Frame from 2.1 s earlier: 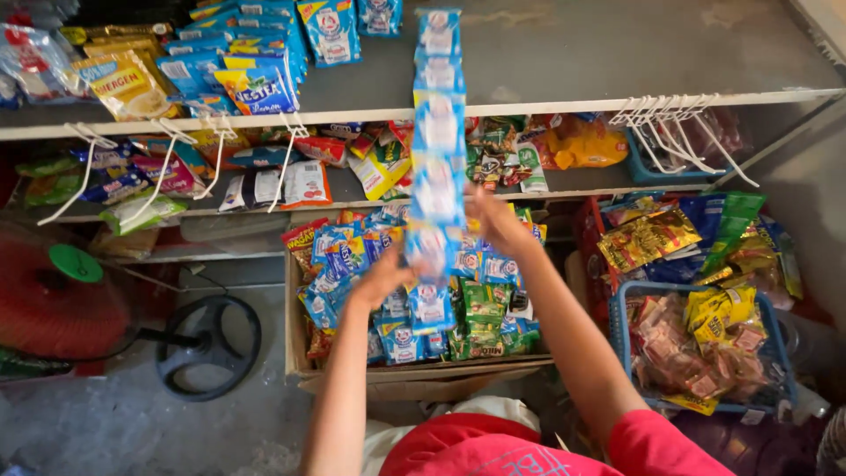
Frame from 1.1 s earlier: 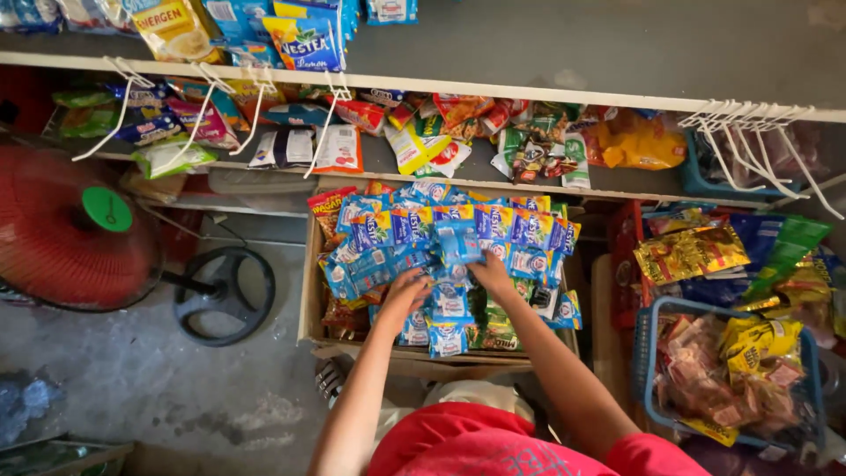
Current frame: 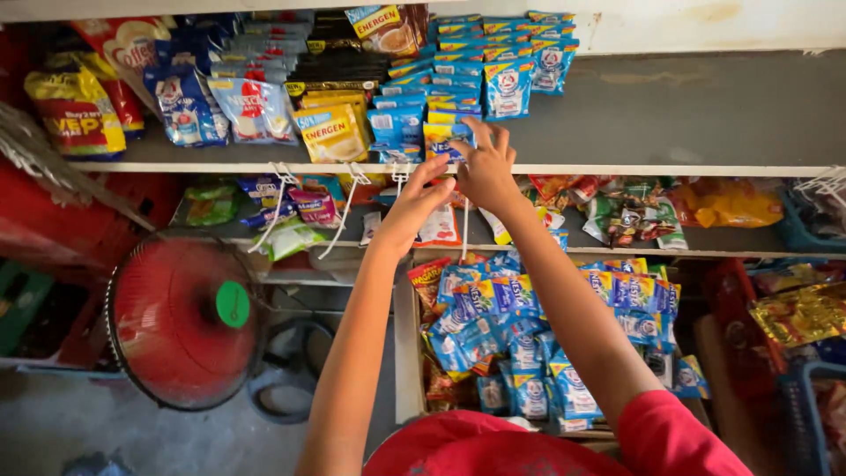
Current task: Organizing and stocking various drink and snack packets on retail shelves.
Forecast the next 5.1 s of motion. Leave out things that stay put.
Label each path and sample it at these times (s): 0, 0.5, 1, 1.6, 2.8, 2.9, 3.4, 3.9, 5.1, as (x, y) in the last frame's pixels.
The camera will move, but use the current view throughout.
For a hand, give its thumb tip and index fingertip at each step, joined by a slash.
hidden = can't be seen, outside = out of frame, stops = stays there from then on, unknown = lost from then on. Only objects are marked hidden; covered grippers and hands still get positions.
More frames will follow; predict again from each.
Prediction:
Nestea lemon sachet strip: (447, 139) (426, 171) (555, 190) (711, 243) (574, 294) stops
blue milk sachet strip: (397, 130) (397, 130) (397, 130) (397, 130) (397, 130) (397, 130) (396, 126) (355, 190) (372, 252)
left hand: (449, 184)/(447, 157) (385, 148)/(440, 147) (483, 178)/(481, 156) (593, 260)/(566, 215) (480, 209)/(482, 179) (439, 195)/(439, 169) (390, 190)/(393, 168) (358, 192)/(358, 157) (372, 241)/(397, 238)
right hand: (463, 168)/(449, 147) (450, 183)/(438, 165) (673, 186)/(663, 182) outside (552, 219)/(544, 201) (506, 214)/(496, 197) (411, 182)/(402, 160) (378, 239)/(378, 243) (396, 311)/(389, 294)

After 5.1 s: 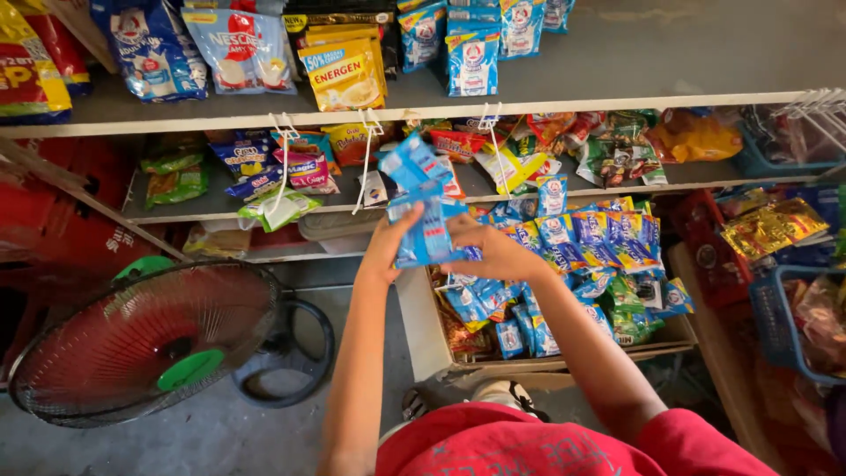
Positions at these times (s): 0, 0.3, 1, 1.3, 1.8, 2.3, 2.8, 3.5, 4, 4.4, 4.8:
blue milk sachet strip: (423, 212) (440, 241) (600, 231) (616, 215) (559, 234) stops
blue Bear Brand sachet strip: (556, 13) (556, 13) (556, 13) (556, 13) (556, 13) (556, 13) (556, 13) (568, 62) (562, 56) (566, 70) (597, 91)
blue Bear Brand sachet strip: (521, 29) (521, 29) (521, 29) (521, 29) (521, 29) (521, 29) (521, 29) (518, 53) (516, 65) (515, 76) (537, 71)
blue Bear Brand sachet strip: hidden hidden hidden hidden hidden hidden hidden (557, 18) (549, 12) (559, 21) (613, 44)
blue Bear Brand sachet strip: (472, 61) (472, 61) (472, 61) (472, 61) (472, 61) (472, 61) (472, 61) (466, 81) (468, 86) (461, 90) (478, 70)
folded blue Bear Brand sachet stack: hidden hidden hidden hidden hidden outside outside outside outside (473, 2) outside
left hand: (410, 204)/(428, 201) (424, 219)/(427, 215) (519, 251)/(514, 243) (509, 262)/(505, 256) (402, 196)/(385, 188) (467, 68)/(429, 48) (428, 22)/(441, 26) (490, 67)/(427, 7) (498, 68)/(437, 12) (492, 70)/(436, 14) (495, 78)/(451, 30)
right hand: (449, 272)/(440, 256) (463, 279)/(459, 263) (716, 219)/(713, 201) (701, 194)/(688, 184) (607, 196)/(594, 184) (531, 115)/(525, 83) outside outside outside (501, 3)/(482, 5) (580, 7)/(554, 16)

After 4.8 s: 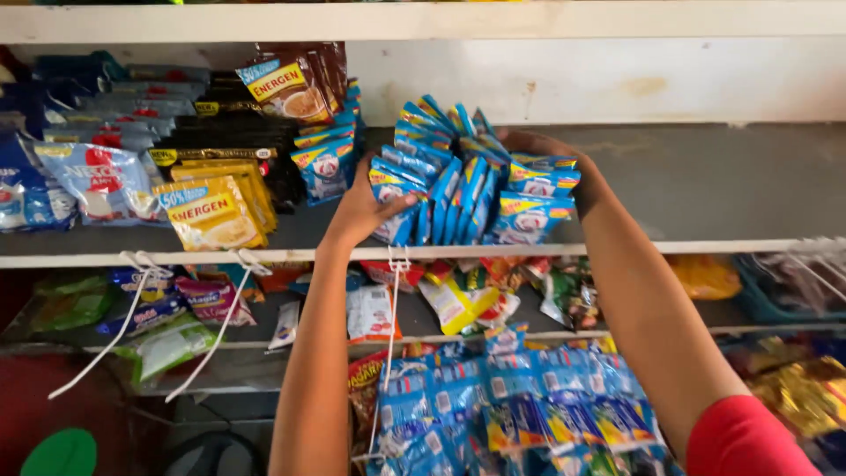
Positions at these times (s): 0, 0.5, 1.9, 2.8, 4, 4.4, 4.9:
blue Bear Brand sachet strip: (531, 218) (519, 244) (541, 367) (517, 451) (674, 407) (652, 473) (652, 473)
blue Bear Brand sachet strip: (463, 198) (458, 223) stops
blue Bear Brand sachet strip: (539, 175) (533, 211) stops
blue Bear Brand sachet strip: (399, 196) (404, 236) stops
folded blue Bear Brand sachet stack: (434, 130) (450, 159) stops
left hand: (414, 206)/(371, 157) (444, 254)/(397, 204) outside outside (563, 390)/(535, 371) (595, 439)/(551, 393) (543, 387)/(519, 350)
right hand: (502, 139)/(482, 144) (563, 217)/(579, 178) (584, 368)/(553, 377) (581, 384)/(571, 385) (716, 360)/(709, 347) outside/(577, 411) (492, 429)/(485, 383)

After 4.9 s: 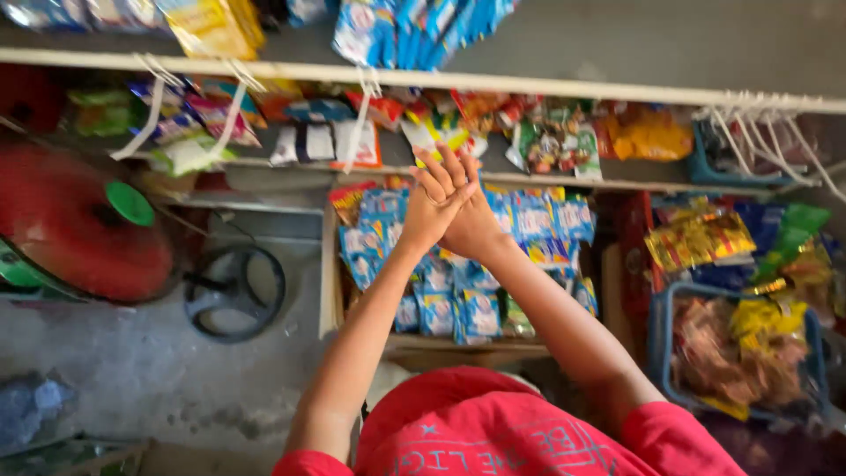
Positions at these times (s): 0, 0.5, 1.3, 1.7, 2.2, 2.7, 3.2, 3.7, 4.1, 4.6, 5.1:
blue Bear Brand sachet strip: (426, 33) (422, 41) (460, 99) (500, 183) (506, 241) (464, 244) stops
blue Bear Brand sachet strip: (482, 13) (482, 13) (482, 13) (482, 13) (482, 13) (482, 13) (482, 13) (482, 13) (482, 13) (445, 36) (478, 53)
left hand: (468, 186)/(457, 160) (418, 94)/(399, 46) (442, 117)/(432, 63) (443, 170)/(432, 153) (382, 221)/(367, 228) (429, 229)/(421, 197) (440, 141)/(440, 86) (443, 136)/(441, 82) (442, 124)/(439, 80) (442, 132)/(436, 83) (453, 156)/(441, 92)
right hand: (420, 208)/(414, 169) (418, 90)/(406, 27) (486, 113)/(484, 80) (600, 195)/(611, 160) (638, 238)/(648, 231) (520, 250)/(514, 231) (469, 125)/(468, 91) (477, 125)/(474, 83) (468, 59)/(474, 9) (444, 51)/(448, 18) (473, 85)/(476, 55)

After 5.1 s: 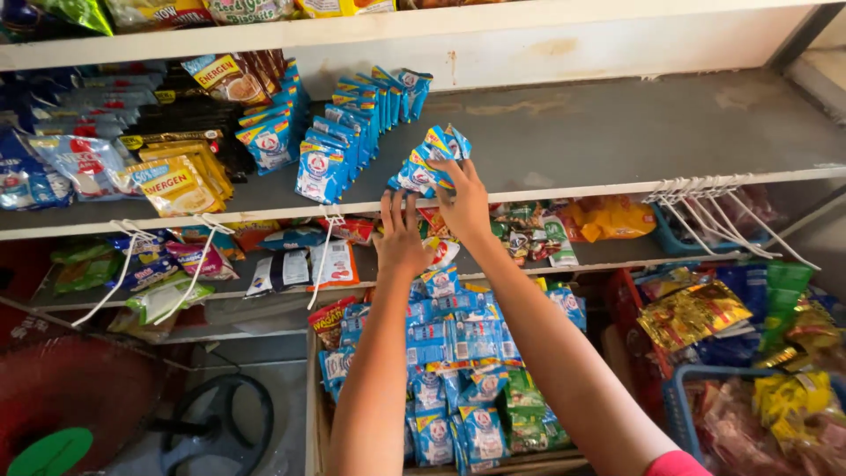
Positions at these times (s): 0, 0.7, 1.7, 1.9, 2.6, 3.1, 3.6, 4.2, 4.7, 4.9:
blue Bear Brand sachet strip: (431, 161) (429, 232) (465, 309) (472, 310) (481, 314) (454, 306) (445, 310) (445, 296) (456, 313) (456, 313)
left hand: (431, 251)/(410, 196) (395, 242)/(386, 227) (349, 314)/(332, 314) (362, 308)/(342, 303) (371, 320)/(351, 317) (411, 309)/(369, 295) (434, 325)/(387, 301) (424, 319)/(389, 288) (452, 387)/(428, 340) (447, 382)/(428, 337)
right hand: (435, 187)/(432, 162) (477, 251)/(494, 214) (600, 296)/(604, 303) (599, 299)/(603, 300) (616, 286)/(613, 290) (511, 293)/(536, 272) (437, 325)/(461, 288) (448, 310)/(461, 274) (447, 395)/(431, 336) (445, 389)/(429, 328)

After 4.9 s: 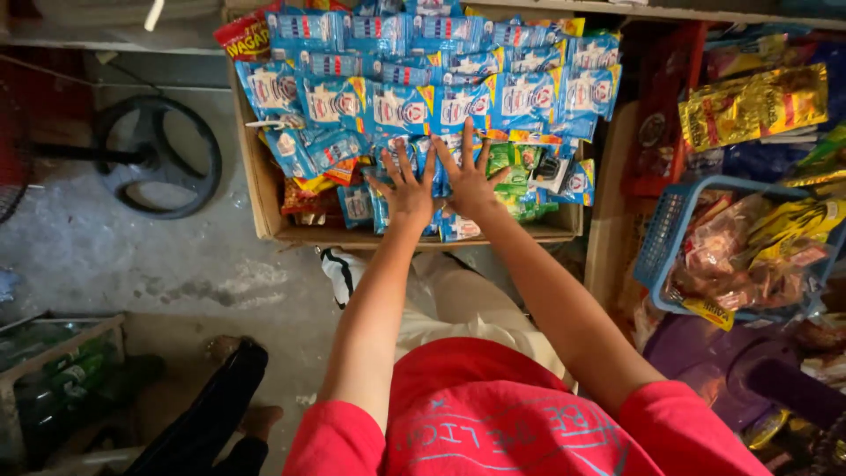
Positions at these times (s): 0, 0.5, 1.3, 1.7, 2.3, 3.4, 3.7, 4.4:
blue Bear Brand sachet strip: hidden hidden outside outside outside outside (515, 19) (427, 58)
left hand: (445, 199)/(431, 143) (445, 197)/(446, 170) outside outside outside (490, 8)/outside (372, 78)/outside (380, 173)/(388, 115)
right hand: (443, 210)/(435, 134) (457, 200)/(441, 151) outside outside outside outside (739, 61)/(732, 27) (555, 188)/(550, 164)

